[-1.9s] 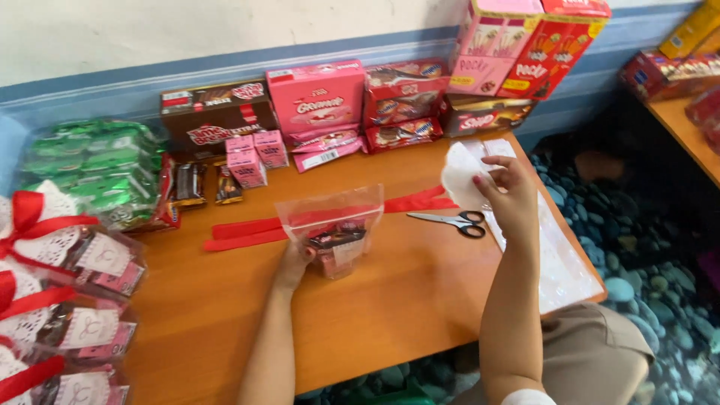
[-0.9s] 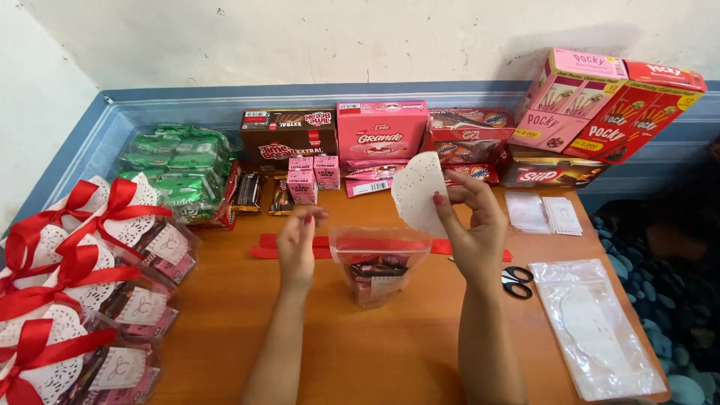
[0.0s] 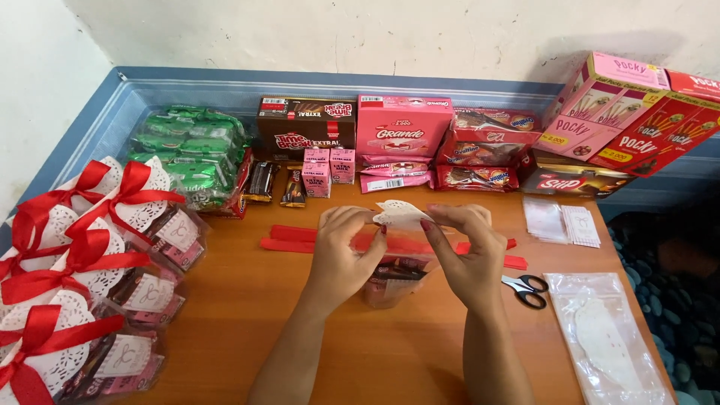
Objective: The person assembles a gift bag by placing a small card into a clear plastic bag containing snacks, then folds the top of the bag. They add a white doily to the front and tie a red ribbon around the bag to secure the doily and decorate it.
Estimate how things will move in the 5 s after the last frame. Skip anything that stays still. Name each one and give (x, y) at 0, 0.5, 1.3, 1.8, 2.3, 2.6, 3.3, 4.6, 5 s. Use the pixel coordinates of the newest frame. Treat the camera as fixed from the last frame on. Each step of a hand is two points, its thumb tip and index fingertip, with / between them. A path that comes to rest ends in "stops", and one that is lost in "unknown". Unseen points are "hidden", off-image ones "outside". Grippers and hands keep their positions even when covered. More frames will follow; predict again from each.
left hand: (380, 233)/(383, 225) (375, 229)/(372, 221) (388, 236)/(373, 216) (384, 225)/(381, 222) (385, 228)/(381, 232) (381, 225)/(380, 225) (382, 225)/(376, 219) (370, 250)/(344, 220) (377, 259)/(366, 200)
right hand: (425, 224)/(431, 211) (420, 225)/(423, 217) (427, 222)/(430, 216) (426, 221)/(432, 215) (426, 215)/(432, 199) (424, 215)/(432, 200) (422, 217)/(428, 205) (449, 221)/(448, 216) (447, 224)/(449, 211)

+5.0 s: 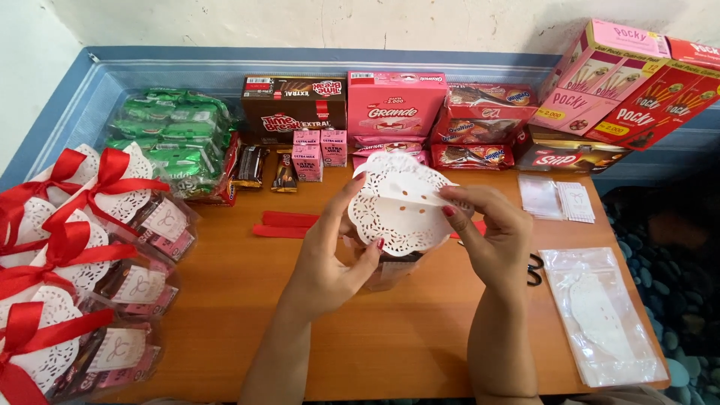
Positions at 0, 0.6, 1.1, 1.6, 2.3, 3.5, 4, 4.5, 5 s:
white paper doily: (402, 205) (396, 214) (394, 232) (398, 231) (394, 232) (402, 231) stops
left hand: (371, 243)/(358, 182) (360, 208)/(361, 198) (362, 210)/(363, 208) (377, 219)/(381, 210) (374, 221)/(376, 202) (342, 216)/(325, 177) (285, 185)/(267, 165) (285, 185)/(272, 167) (286, 186)/(275, 170)
right hand: (443, 204)/(445, 191) (424, 211)/(420, 206) (421, 220)/(416, 210) (425, 219)/(418, 210) (421, 225)/(416, 211) (457, 203)/(444, 179) (429, 214)/(427, 205) (416, 218)/(412, 218) (424, 218)/(419, 216)

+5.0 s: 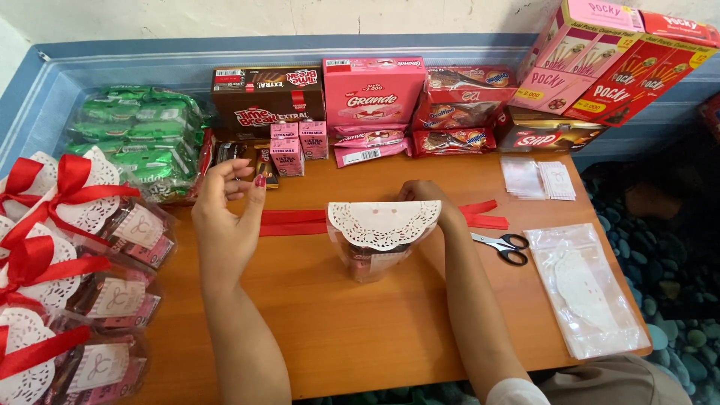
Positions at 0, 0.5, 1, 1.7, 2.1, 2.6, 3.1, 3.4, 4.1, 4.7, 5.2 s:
red satin ribbon: hidden (373, 188) (466, 213) (452, 264) (436, 223) (406, 227) (397, 256) (395, 248) (429, 232) (432, 240) (409, 260)
left hand: (258, 182)/(245, 166) (265, 184)/(254, 166) (335, 218)/(331, 189) (387, 294)/(382, 306) (310, 261)/(311, 264) (315, 241)/(323, 237) (385, 259)/(398, 245) (378, 258)/(385, 226) (354, 213)/(351, 188) (360, 214)/(367, 202) (360, 216)/(366, 206)
right hand: (407, 205)/(402, 203) (410, 180)/(406, 174) (483, 206)/(491, 188) (525, 238)/(520, 233) (546, 197)/(541, 186) (497, 206)/(472, 188) (416, 250)/(400, 210) (387, 262)/(380, 218) (404, 215)/(396, 211) (417, 173)/(412, 169) (373, 200)/(370, 193)

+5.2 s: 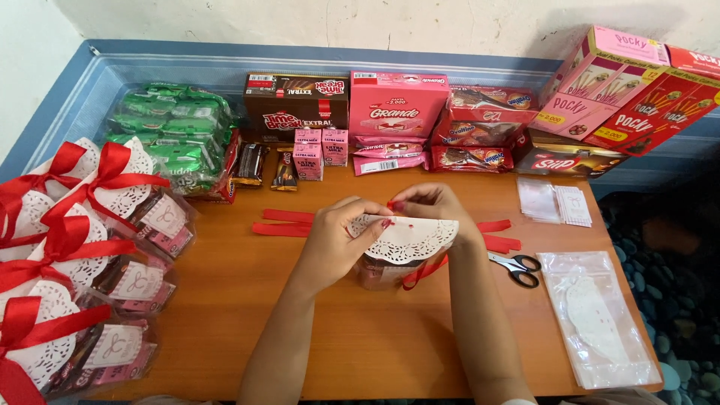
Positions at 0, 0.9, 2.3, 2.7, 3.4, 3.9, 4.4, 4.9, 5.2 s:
red satin ribbon: (425, 270) (422, 273) (429, 266) (421, 271) (373, 233) (364, 248) (382, 238) (413, 208) (448, 200)
left hand: (384, 223)/(390, 214) (381, 224)/(389, 213) (388, 222)/(386, 227) (388, 222)/(387, 228) (351, 229)/(352, 232) (334, 232)/(337, 221) (385, 249)/(372, 231) (382, 224)/(381, 225) (378, 224)/(376, 226)
right hand: (394, 209)/(392, 202) (400, 228)/(394, 220) (442, 176)/(410, 193) (407, 236)/(406, 209) (406, 226)/(400, 215) (439, 206)/(422, 196) (413, 186)/(390, 187) (416, 192)/(414, 199) (512, 164)/(499, 158)

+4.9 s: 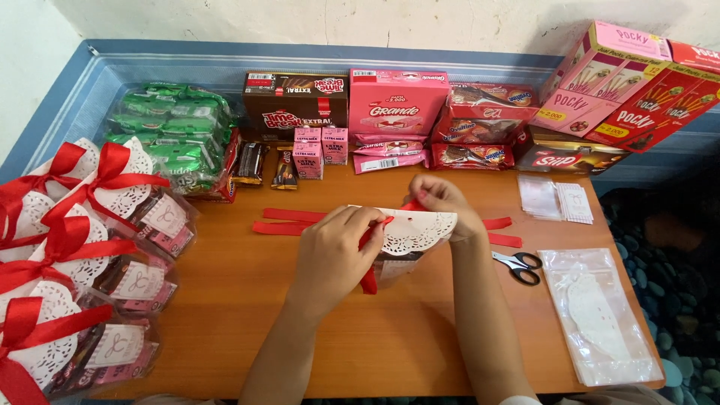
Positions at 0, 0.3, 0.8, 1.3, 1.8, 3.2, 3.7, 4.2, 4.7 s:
red satin ribbon: (412, 207) (447, 199) (471, 201) (471, 211) (425, 228) (443, 211) (409, 224) stops
left hand: (380, 224)/(380, 224) (376, 223)/(375, 225) (412, 260)/(407, 239) (416, 272)/(411, 268) (394, 247)/(415, 232) (402, 219)/(399, 219) (402, 219)/(397, 221) (401, 221)/(399, 222) (402, 220)/(398, 214)
right hand: (415, 191)/(413, 198) (511, 162)/(498, 156) (512, 222)/(524, 191) (528, 206)/(534, 167) (470, 223)/(470, 196) (424, 197)/(428, 186) (414, 226)/(413, 220) (414, 233)/(412, 223) (415, 223)/(412, 216)

